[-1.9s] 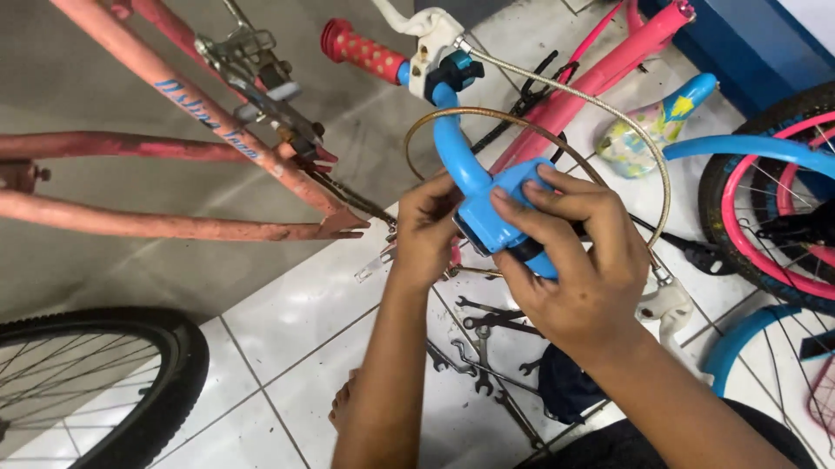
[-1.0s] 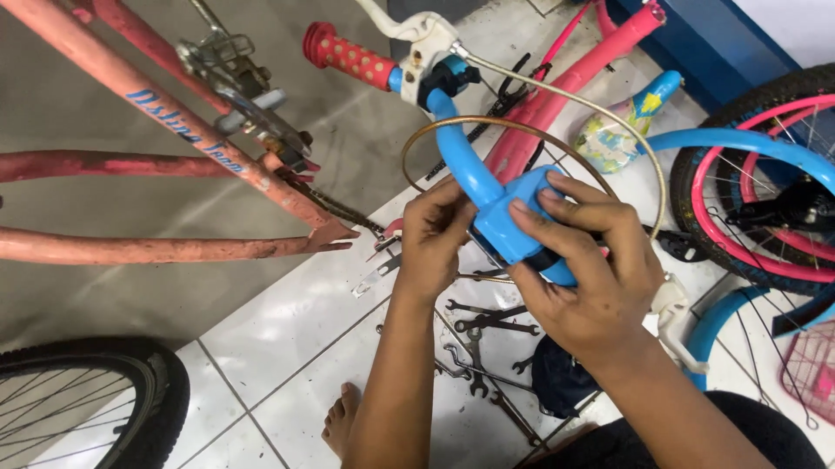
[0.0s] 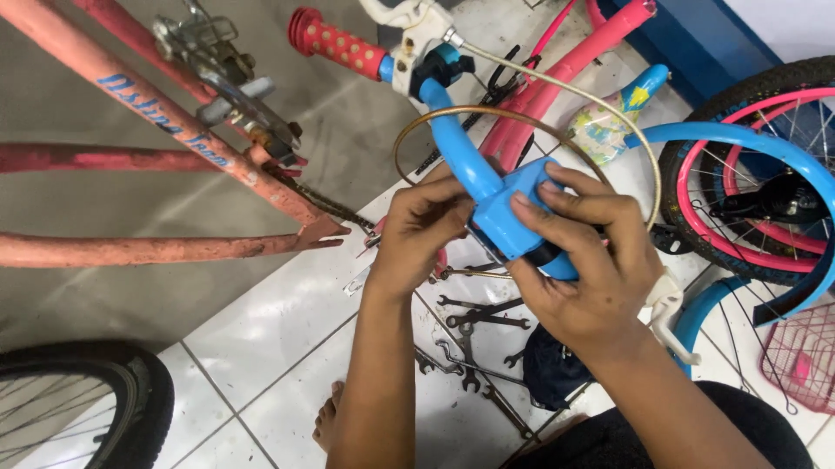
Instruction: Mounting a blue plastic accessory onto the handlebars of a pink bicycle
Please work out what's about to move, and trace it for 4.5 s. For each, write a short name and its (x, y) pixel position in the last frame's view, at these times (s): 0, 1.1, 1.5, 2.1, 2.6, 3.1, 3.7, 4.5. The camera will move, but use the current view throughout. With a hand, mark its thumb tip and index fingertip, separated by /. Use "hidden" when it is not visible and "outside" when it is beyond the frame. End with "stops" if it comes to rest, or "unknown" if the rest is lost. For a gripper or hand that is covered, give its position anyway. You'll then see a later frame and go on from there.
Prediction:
blue plastic stem cover: (514, 214) (521, 217) (526, 218) (530, 220) (523, 221) (515, 218) (510, 216) (508, 217)
left hand: (474, 213)/(487, 191) (483, 213)/(487, 194) (489, 222)/(489, 184) (488, 220)/(482, 195) (481, 213)/(493, 192) (470, 213)/(485, 193) (471, 207)/(483, 193) (465, 217)/(488, 200)
right hand: (506, 237)/(524, 204) (523, 237)/(537, 203) (516, 241)/(538, 209) (517, 240)/(549, 208) (522, 236)/(540, 206) (520, 243)/(530, 205) (516, 237)/(523, 204) (513, 239)/(524, 205)

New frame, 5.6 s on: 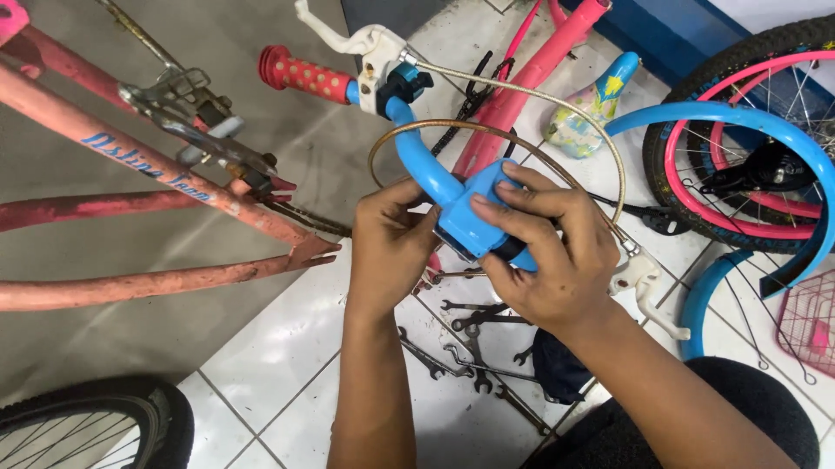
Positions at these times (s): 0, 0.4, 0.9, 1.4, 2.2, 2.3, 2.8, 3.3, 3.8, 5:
blue plastic stem cover: (478, 215) (482, 213) (483, 209) (484, 210) (469, 211) (473, 213) (466, 213) stops
left hand: (443, 210)/(454, 198) (444, 222)/(448, 200) (441, 211)/(447, 187) (445, 208)/(450, 182) (444, 205)/(446, 188) (445, 205)/(448, 188) (442, 204)/(446, 188) (434, 203)/(440, 192) (432, 210)/(436, 190) (403, 224)/(432, 202)
right hand: (489, 232)/(484, 201) (488, 235)/(484, 197) (490, 230)/(486, 188) (487, 231)/(490, 188) (464, 258)/(459, 181) (475, 258)/(460, 190) (464, 256)/(454, 191) (459, 257)/(450, 199) (459, 260)/(443, 197) (457, 258)/(444, 190)

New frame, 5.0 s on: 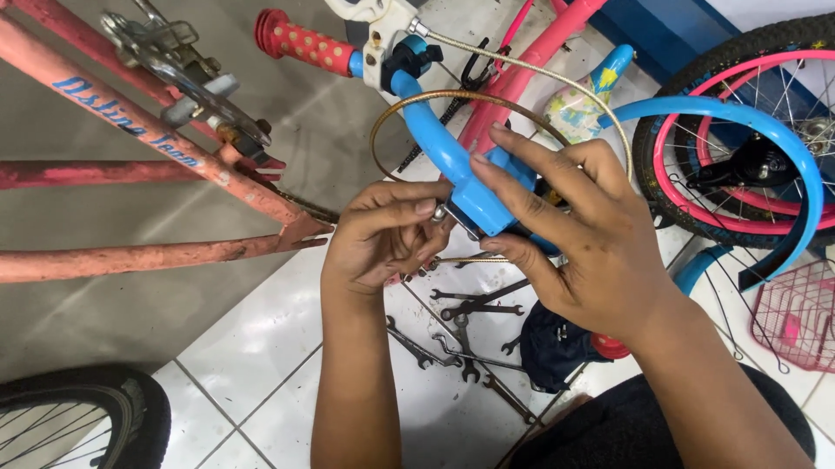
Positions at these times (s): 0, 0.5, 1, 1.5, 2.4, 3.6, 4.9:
small silver bolt: (440, 212) (422, 238) (446, 227) (450, 223) hidden hidden hidden
left hand: (418, 209)/(449, 187) (405, 231)/(440, 205) (425, 223)/(452, 184) (428, 224)/(458, 187) (446, 208)/(455, 172) (453, 184)/(454, 175) (454, 194)/(447, 164)

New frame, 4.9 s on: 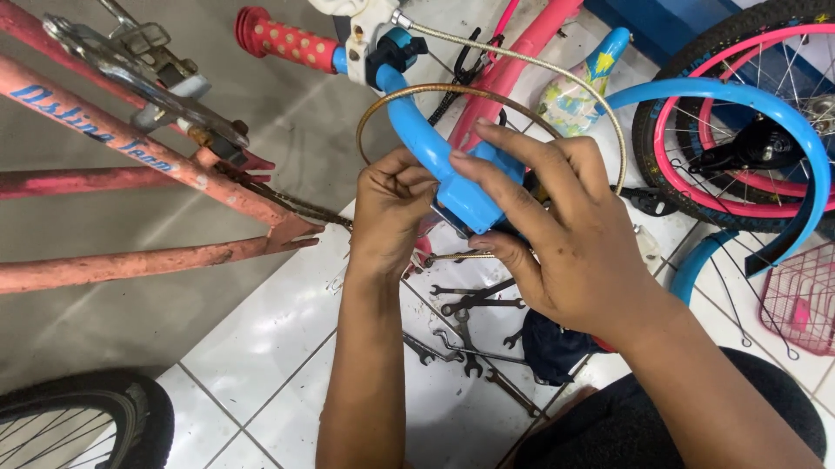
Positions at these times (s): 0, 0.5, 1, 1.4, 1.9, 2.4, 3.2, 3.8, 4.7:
left hand: (446, 191)/(439, 161) (445, 186)/(434, 137) (447, 187)/(443, 158) (451, 177)/(439, 149) (449, 192)/(458, 168) (445, 190)/(458, 161) (439, 192)/(445, 166) (437, 194)/(443, 151) (450, 187)/(455, 167)
right hand: (471, 234)/(457, 161) (474, 239)/(460, 165) (474, 254)/(536, 118) (468, 251)/(490, 156) (466, 253)/(496, 148) (468, 257)/(492, 154) (469, 251)/(497, 152) (474, 251)/(501, 152) (472, 248)/(504, 151)

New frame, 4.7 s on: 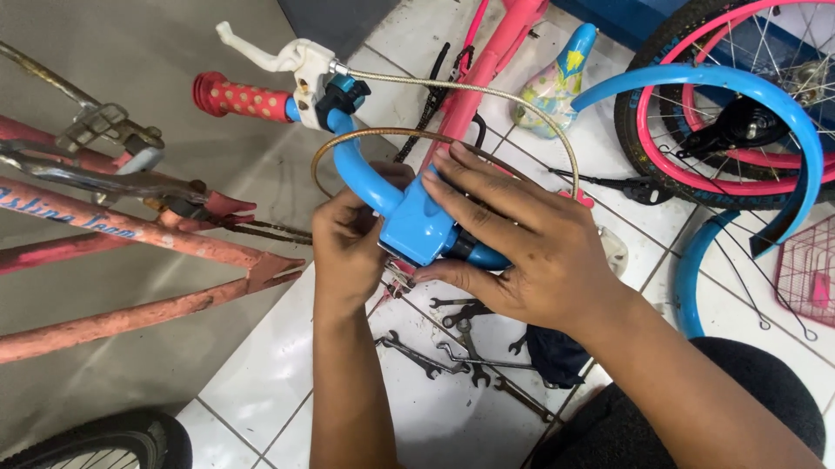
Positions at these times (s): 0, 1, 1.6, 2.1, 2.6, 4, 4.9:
blue handlebar with red grips: (380, 194) (403, 203) (401, 202) (402, 200) (404, 200) (412, 196) (417, 201)
blue plastic stem cover: (420, 221) (457, 227) (451, 220) (447, 216) (449, 218) (455, 218) (458, 221)
left hand: (404, 211)/(406, 191) (414, 226)/(422, 219) (429, 226)/(429, 199) (420, 226)/(430, 197) (422, 233)/(431, 196) (421, 220)/(432, 202) (429, 229)/(435, 216)
right hand: (419, 273)/(427, 181) (452, 290)/(457, 200) (456, 291)/(452, 189) (442, 292)/(447, 178) (444, 292)/(452, 179) (461, 291)/(451, 169) (463, 301)/(450, 176)

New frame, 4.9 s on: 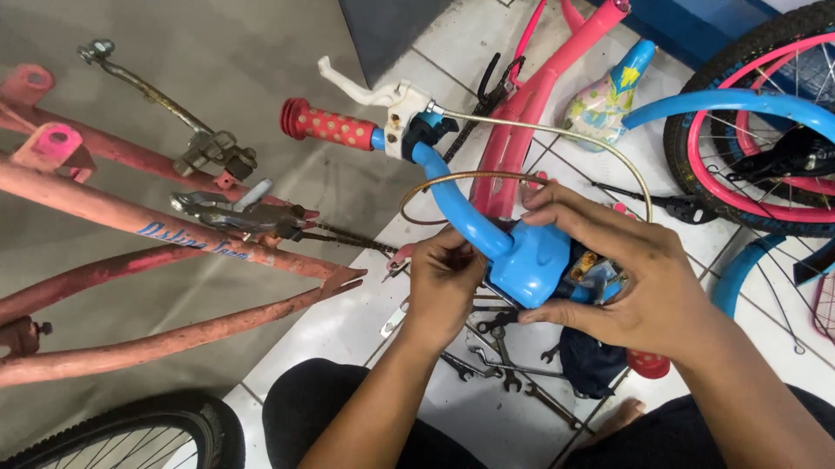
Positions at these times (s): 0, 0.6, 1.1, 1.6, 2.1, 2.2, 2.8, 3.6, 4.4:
left hand: (489, 257)/(497, 246) (495, 254)/(499, 235) (491, 254)/(502, 236) (494, 254)/(499, 225) (494, 248)/(494, 233) (493, 250)/(492, 237) (488, 254)/(484, 231) (481, 235)/(492, 212) (481, 251)/(489, 223)
right hand: (529, 334)/(528, 225) (526, 325)/(524, 223) (527, 324)/(524, 221) (531, 319)/(526, 218) stops

